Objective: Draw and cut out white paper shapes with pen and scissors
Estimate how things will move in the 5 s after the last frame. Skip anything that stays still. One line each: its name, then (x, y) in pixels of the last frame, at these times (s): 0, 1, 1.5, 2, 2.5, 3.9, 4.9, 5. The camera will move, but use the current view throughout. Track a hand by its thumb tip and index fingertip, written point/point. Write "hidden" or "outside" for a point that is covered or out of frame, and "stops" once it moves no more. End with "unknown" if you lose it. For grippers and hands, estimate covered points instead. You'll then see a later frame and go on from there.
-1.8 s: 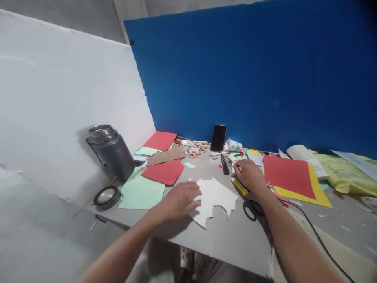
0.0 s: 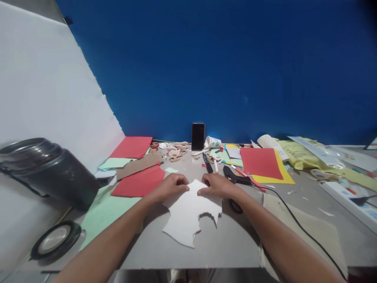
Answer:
large jagged white sheet: (190, 209) (190, 214) (192, 213) (201, 211) (192, 182) (186, 201) (186, 173) (187, 172)
small white cutout template: hidden hidden hidden hidden (215, 153) (188, 173) (195, 159) (196, 158)
left hand: (189, 190)/(187, 190) (169, 176)/(165, 173) (163, 168)/(163, 169) (198, 242)/(206, 215) (193, 196)/(191, 173) (182, 172)/(183, 170) (174, 168)/(177, 159) (174, 168)/(175, 157)
right hand: (198, 195)/(205, 188) (201, 198)/(208, 193) (209, 169)/(211, 172) (217, 160)/(217, 157) (213, 154)/(213, 153) (190, 181)/(186, 169) (199, 163)/(200, 165) (200, 162)/(200, 163)

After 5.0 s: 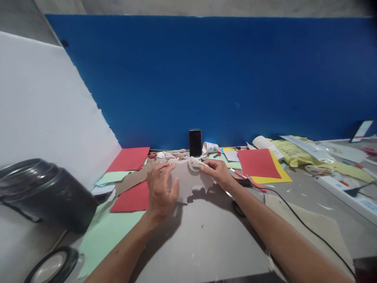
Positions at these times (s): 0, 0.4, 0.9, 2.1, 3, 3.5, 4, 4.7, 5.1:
large jagged white sheet: (187, 180) (187, 172) (191, 173) (196, 161) (179, 163) (179, 160) (184, 154) (180, 156) (176, 158)
small white cutout template: (195, 165) (201, 159) (205, 158) (215, 151) (191, 181) (190, 179) (193, 173) (190, 177) (188, 178)
left hand: (174, 177)/(175, 166) (173, 170)/(169, 166) (178, 173)/(177, 173) (186, 181)/(187, 177) (163, 166)/(162, 173) (162, 165)/(162, 170) (188, 184)/(188, 177) (190, 181)/(190, 181) (188, 178)/(185, 182)
right hand: (199, 168)/(199, 169) (205, 162)/(204, 163) (208, 163)/(206, 158) (215, 158)/(217, 155) (197, 177)/(197, 176) (196, 176)/(195, 177) (198, 171)/(199, 172) (196, 177)/(197, 177) (198, 173)/(199, 172)

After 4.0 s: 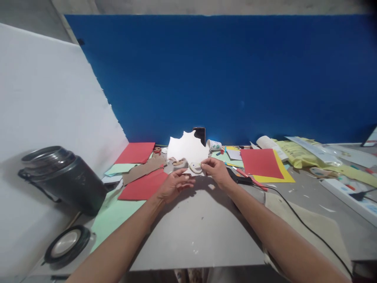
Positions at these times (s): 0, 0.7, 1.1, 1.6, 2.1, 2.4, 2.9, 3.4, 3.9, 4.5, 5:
large jagged white sheet: (188, 149) (185, 152) (181, 153) (181, 152) (181, 154) (181, 155) (186, 149) (187, 147) (187, 147) (184, 149) (190, 148)
small white cutout template: (196, 167) (193, 172) (191, 172) (191, 174) (190, 174) (190, 173) (193, 169) (192, 170) (192, 171) (188, 169) (194, 170)
left hand: (191, 177)/(191, 171) (194, 174)/(193, 175) (191, 172)/(188, 175) (191, 172)/(189, 174) (190, 172)/(188, 176) (190, 171)/(188, 176) (185, 167)/(189, 170) (192, 174)/(191, 172) (192, 174)/(190, 172) (187, 172)/(186, 169) (195, 178)/(193, 174)
right hand: (201, 166)/(202, 167) (199, 171)/(200, 172) (201, 167)/(202, 167) (196, 179)/(195, 177) (193, 180)/(193, 176) (192, 178)/(194, 176) (194, 174)/(195, 172) (195, 175)/(194, 173) (194, 175)/(194, 174) (198, 180)/(195, 175) (197, 171)/(197, 169)

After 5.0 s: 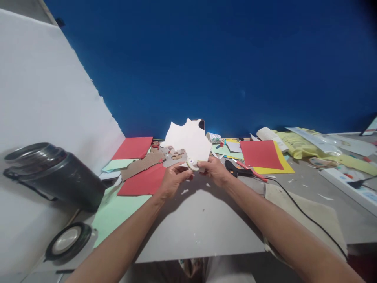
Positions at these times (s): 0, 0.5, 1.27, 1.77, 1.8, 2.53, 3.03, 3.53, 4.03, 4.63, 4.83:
large jagged white sheet: (188, 141) (188, 146) (188, 141) (186, 142) (187, 142) (200, 169) (202, 173) (201, 185) stops
small white cutout template: (193, 164) (192, 165) (190, 163) (186, 164) (186, 165) (187, 181) (189, 182) (184, 197) (188, 198) (185, 197) (185, 194)
left hand: (194, 171)/(192, 167) (195, 172)/(192, 174) (194, 172)/(191, 173) (191, 166)/(189, 167) (191, 166)/(189, 167) (191, 181)/(181, 181) (194, 184)/(186, 175) (186, 200)/(179, 187) (189, 202)/(183, 190) (187, 203)/(189, 207) (185, 205)/(188, 209)
right hand: (196, 164)/(196, 162) (195, 165)/(193, 163) (193, 164)/(194, 165) (190, 167)/(192, 168) (190, 168)/(192, 168) (215, 147)/(214, 146) (211, 152)/(209, 152) (213, 151)/(211, 151) (193, 193)/(187, 193) (191, 202)/(187, 194) (204, 162)/(203, 164)

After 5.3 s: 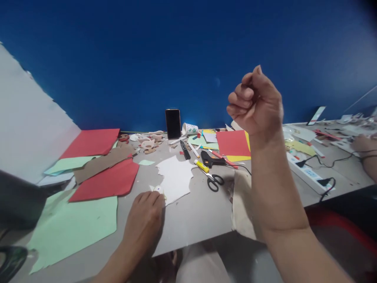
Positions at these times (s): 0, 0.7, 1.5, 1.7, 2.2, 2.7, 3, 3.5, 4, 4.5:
red pen: (227, 162) (225, 160) (190, 159) (186, 159) (180, 164) (188, 161) (213, 148) stops
white marker with orange end: (194, 150) (194, 150) (194, 150) (194, 150) (194, 150) (194, 150) (194, 150) (193, 152) (173, 158) (169, 171)
left hand: (156, 205)/(162, 212) (162, 205)/(166, 207) (168, 209)/(167, 203) (157, 207)/(163, 207) (159, 202)/(165, 203) (160, 201)/(164, 201) (160, 200)/(164, 202) (159, 201)/(164, 203) (160, 204)/(166, 203) (160, 200)/(165, 201)
right hand: (251, 69)/(236, 92) (218, 158)/(223, 156) (183, 156)/(177, 152) (175, 164)/(175, 158) (169, 169)/(170, 175) (190, 155)/(184, 154) (215, 152)/(211, 148) (195, 150)/(193, 151) (174, 167)/(174, 164) (165, 172)/(166, 176)

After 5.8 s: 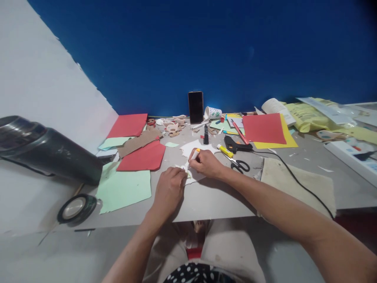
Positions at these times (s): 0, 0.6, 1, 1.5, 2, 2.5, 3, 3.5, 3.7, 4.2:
white marker with orange end: (193, 157) (194, 159) (198, 151) (203, 170) (195, 175) (196, 176) (204, 169) (191, 180) (188, 181) (203, 147)
left hand: (184, 176)/(188, 178) (182, 177)/(188, 177) (176, 178)/(187, 179) (176, 175)/(184, 182) (177, 176)/(186, 180) (177, 175)/(185, 181) (172, 177)/(184, 180) (177, 174)/(184, 179) (179, 175)/(184, 179) (192, 185)/(194, 185)
right hand: (191, 162)/(191, 164) (194, 165)/(198, 169) (196, 157)/(197, 161) (200, 170)/(199, 172) (192, 179)/(191, 179) (195, 179)/(193, 180) (201, 173)/(200, 174) (191, 181)/(189, 180) (189, 181)/(187, 180) (204, 148)/(206, 149)

